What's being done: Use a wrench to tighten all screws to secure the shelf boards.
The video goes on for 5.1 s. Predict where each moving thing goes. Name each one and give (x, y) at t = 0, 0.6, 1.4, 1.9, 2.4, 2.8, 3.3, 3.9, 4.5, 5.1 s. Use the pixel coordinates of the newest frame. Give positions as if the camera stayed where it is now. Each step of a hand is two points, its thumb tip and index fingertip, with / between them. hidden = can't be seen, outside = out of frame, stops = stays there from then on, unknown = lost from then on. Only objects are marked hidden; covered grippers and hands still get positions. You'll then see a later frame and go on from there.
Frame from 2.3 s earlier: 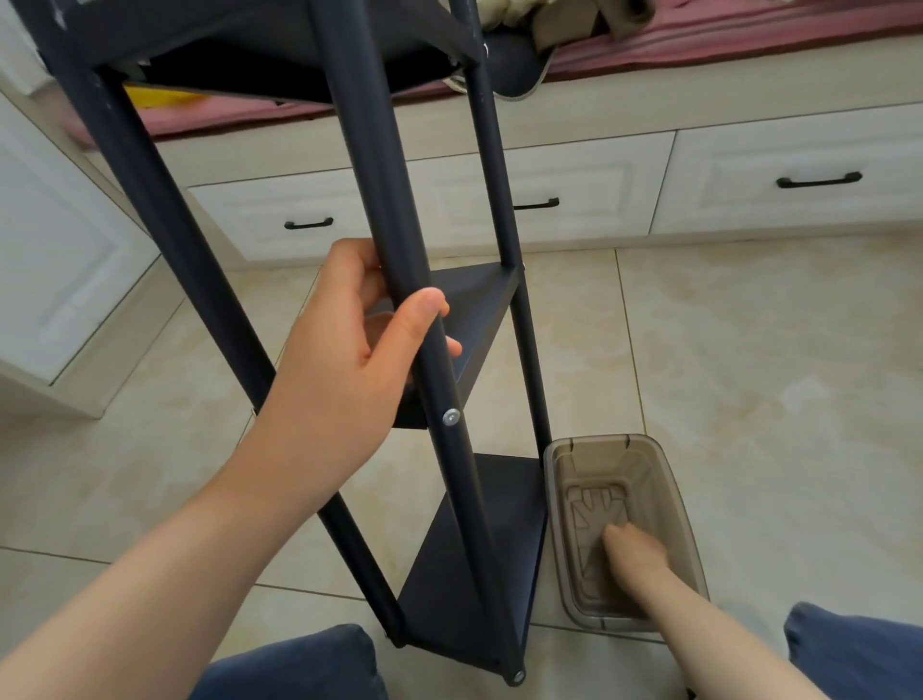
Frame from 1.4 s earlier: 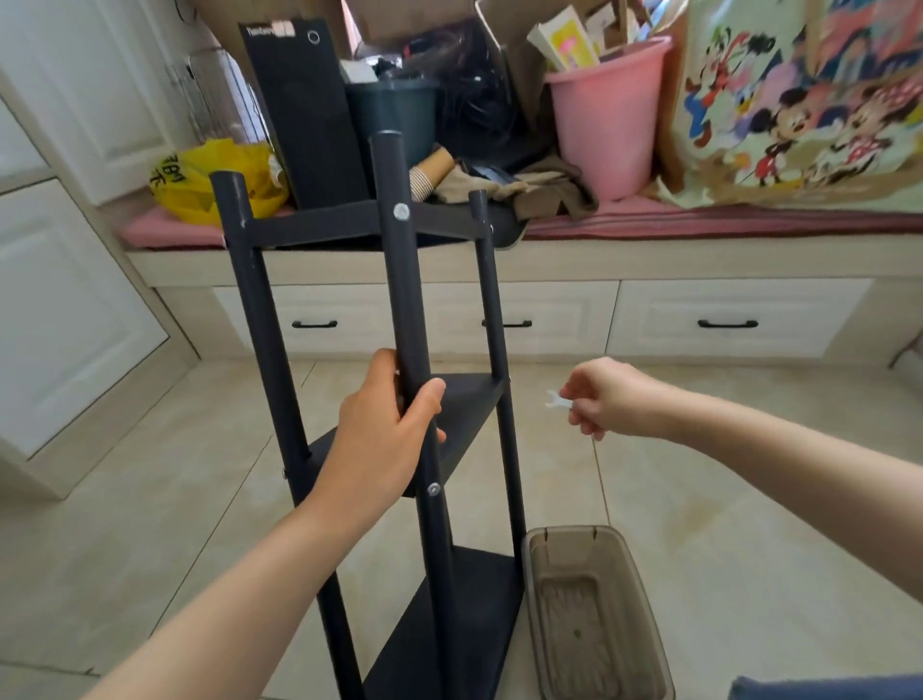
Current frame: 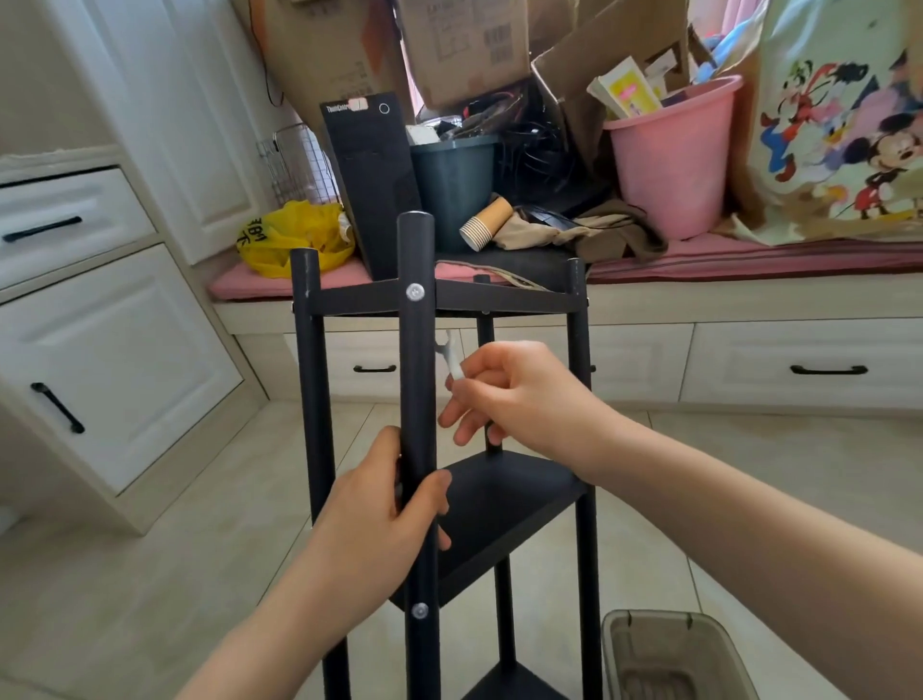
black three-tier shelf rack: (476, 508) (485, 505) (495, 501) (494, 470) (483, 449) (486, 482) (477, 481) (456, 512) (459, 525) (462, 524)
small silver wrench: (451, 361) (461, 340) (457, 327) (466, 294) (452, 291) (448, 302) (443, 308) (417, 323) (411, 352) (403, 334)
left hand: (440, 467)/(428, 466) (446, 463)/(432, 462) (442, 457)/(429, 454) (449, 430)/(430, 426) (440, 411)/(423, 405) (440, 440)/(424, 430) (443, 449)/(427, 435) (415, 467)/(396, 459) (412, 481)/(392, 470) (399, 494)/(376, 487)
right hand: (451, 380)/(446, 390) (464, 359)/(446, 382) (456, 347)/(440, 355) (459, 306)/(449, 333) (448, 304)/(439, 325) (445, 319)/(433, 331) (440, 325)/(427, 326) (409, 340)/(397, 344) (415, 376)/(400, 391) (402, 351)/(394, 378)

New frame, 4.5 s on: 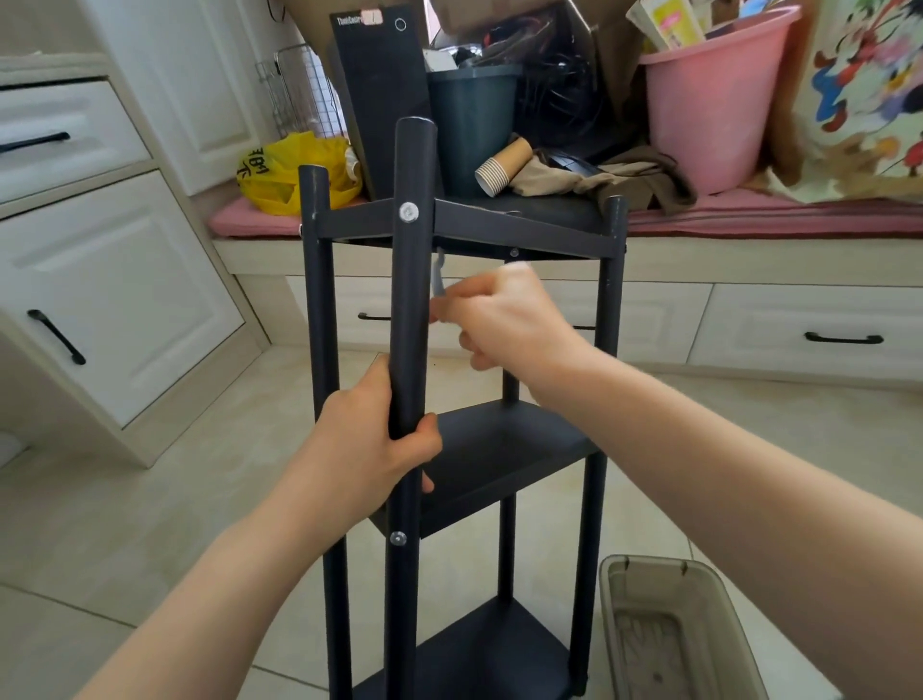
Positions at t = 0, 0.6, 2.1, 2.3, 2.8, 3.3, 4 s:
small silver wrench: (438, 280) (432, 258) (417, 260) (414, 259) (413, 252) (429, 263) (423, 254)
left hand: (434, 414)/(416, 401) (421, 426)/(399, 417) (399, 428)/(379, 419) (395, 430)/(375, 419) (404, 426)/(382, 416) (406, 427)/(387, 419) (405, 427)/(390, 418)
right hand: (441, 306)/(425, 320) (430, 278)/(422, 305) (417, 275)/(411, 305) (413, 273)/(401, 290) (404, 268)/(390, 280) (425, 280)/(414, 302) (421, 264)/(411, 287)

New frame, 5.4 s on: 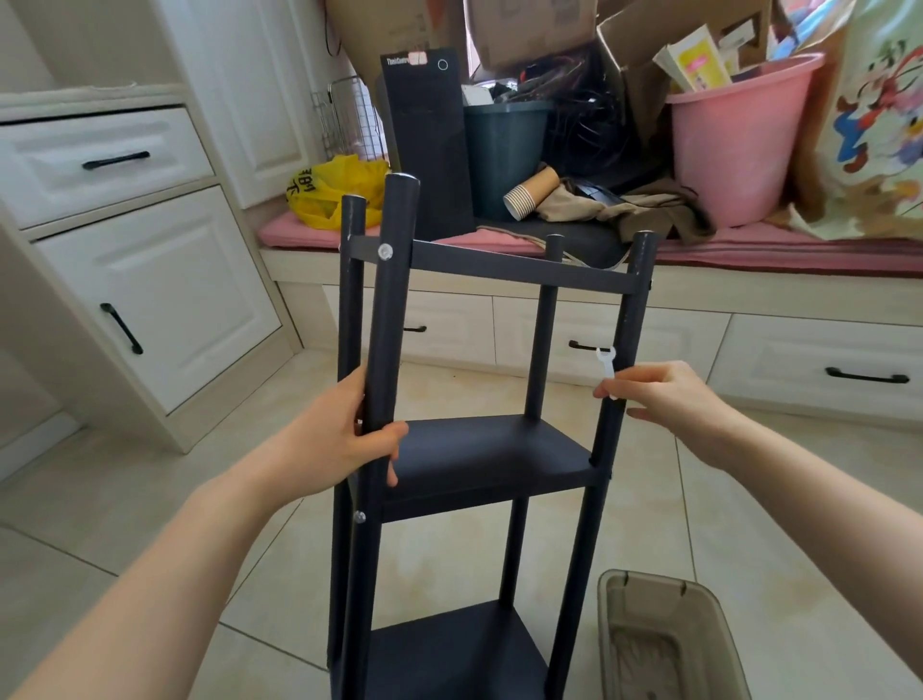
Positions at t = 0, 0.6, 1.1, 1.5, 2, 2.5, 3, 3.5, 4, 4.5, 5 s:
black three-tier shelf rack: (476, 455) (434, 447) (439, 447) (467, 462) (468, 476) (459, 478) (456, 473) (469, 486) (516, 527) (522, 531) (520, 538)
small silver wrench: (606, 369) (563, 366) (534, 347) (517, 346) (469, 369) (426, 337) (468, 293) (488, 314) (495, 318) (503, 302) (491, 302)
left hand: (405, 424)/(395, 400) (334, 395)/(316, 378) (315, 392)/(300, 379) (336, 401)/(321, 384) (341, 414)/(316, 385) (497, 476)/(503, 431) (456, 367)/(467, 402) (438, 349)/(464, 380) (464, 359)/(489, 400) (473, 368)/(494, 408) (472, 377)/(493, 413)
right hand: (599, 383)/(590, 396) (559, 387)/(554, 397) (528, 374)/(521, 388) (513, 380)/(508, 395) (470, 405)/(466, 420) (433, 357)/(416, 374) (469, 317)/(448, 336) (492, 335)/(477, 356) (496, 332)/(481, 354) (505, 315)/(486, 336) (494, 316)/(502, 360)

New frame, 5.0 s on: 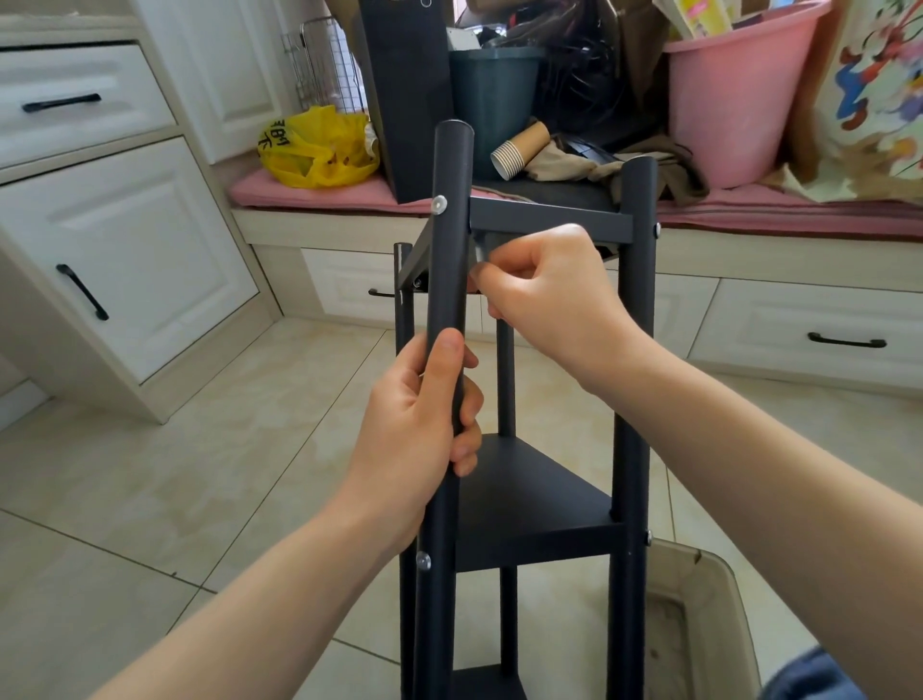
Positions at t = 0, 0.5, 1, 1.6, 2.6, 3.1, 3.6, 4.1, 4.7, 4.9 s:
black three-tier shelf rack: (512, 498) (515, 503) (525, 505) (526, 504) (539, 500) (536, 505) stops
small silver wrench: (480, 251) (479, 256) (489, 255) (501, 253) (489, 250) (508, 259) (495, 253) (490, 254) (497, 261) (516, 254)
left hand: (461, 328)/(483, 369) (464, 335)/(486, 375) (468, 338)/(492, 376) (469, 334)/(492, 378) (476, 331)/(492, 375) (476, 332)/(494, 376) (476, 336)/(490, 379) (478, 339)/(493, 382) (475, 336)/(489, 381) (482, 338)/(496, 381)
right hand: (483, 267)/(493, 314) (470, 268)/(457, 304) (474, 263)/(466, 291) (494, 264)/(498, 300) (481, 259)/(480, 306) (513, 274)/(508, 309) (501, 263)/(502, 310) (484, 262)/(484, 305) (496, 272)/(506, 322) (516, 268)/(511, 308)

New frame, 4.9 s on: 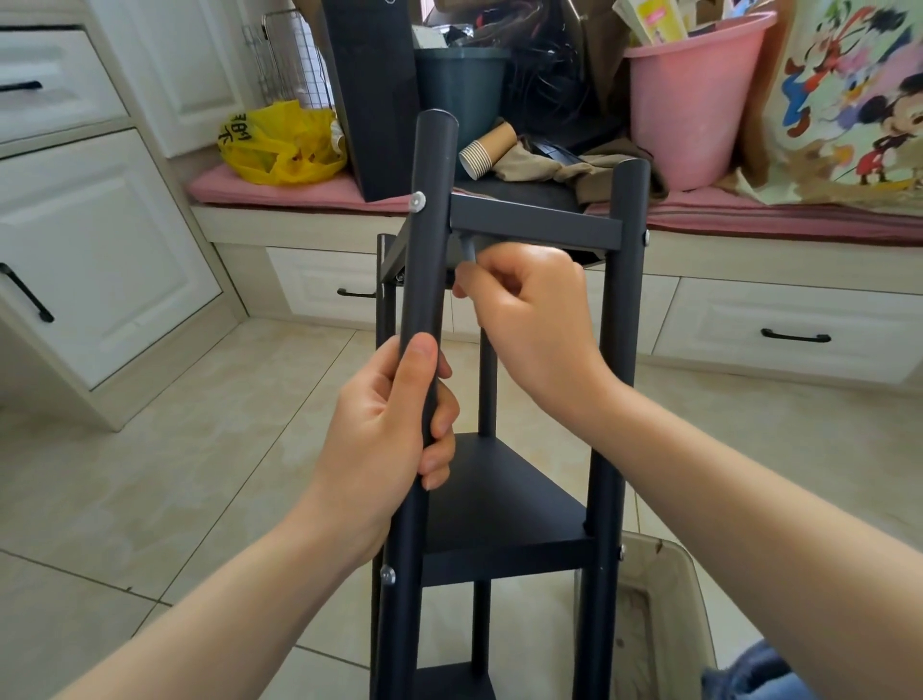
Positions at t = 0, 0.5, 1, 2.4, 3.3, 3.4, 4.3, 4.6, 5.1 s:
black three-tier shelf rack: (490, 505) (492, 504) (495, 497) (471, 471) (467, 440) (465, 441) (437, 442) (417, 441) (427, 443)
small silver wrench: (469, 251) (455, 251) hidden (569, 238) (561, 201) (561, 199) (450, 225) (431, 247) (417, 285)
left hand: (429, 335)/(448, 378) (431, 335)/(454, 380) (430, 332)/(449, 374) (392, 306)/(422, 347) (345, 304)/(381, 347) (341, 303)/(376, 346) (414, 318)/(443, 326) (383, 309)/(416, 320) (383, 311)/(413, 340)
right hand: (469, 265)/(465, 305) (455, 263)/(446, 311) (438, 257)/(435, 298) (548, 266)/(537, 278) (543, 232)/(531, 238) (543, 233)/(527, 238) (439, 257)/(418, 265) (424, 273)/(405, 284) (407, 306)/(399, 323)

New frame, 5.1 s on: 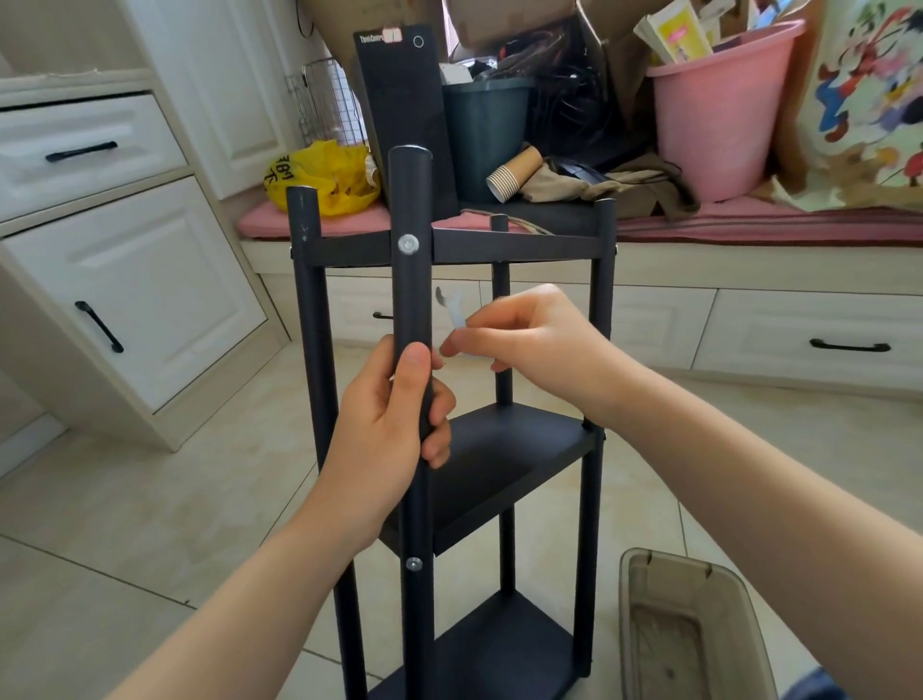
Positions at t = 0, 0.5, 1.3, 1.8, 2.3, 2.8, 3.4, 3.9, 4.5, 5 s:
black three-tier shelf rack: (469, 465) (492, 485) (499, 497) (503, 497) (509, 495) stops
small silver wrench: (454, 315) (471, 296) (451, 286) (451, 282) (437, 275) (457, 280) (448, 280) (440, 277) (446, 291) (457, 283)
left hand: (426, 342)/(453, 367) (446, 331)/(472, 373) (421, 337)/(455, 378) (419, 334)/(455, 385) (421, 324)/(448, 376) (413, 327)/(442, 377) (412, 327)/(446, 372) (413, 330)/(449, 386) stops
right hand: (446, 335)/(439, 350) (459, 316)/(452, 344) (451, 303)/(451, 346) (445, 297)/(442, 339) (436, 283)/(432, 318) (456, 290)/(455, 323) (452, 293)/(443, 333) (444, 290)/(431, 311) (445, 313)/(453, 352) (456, 299)/(455, 333)

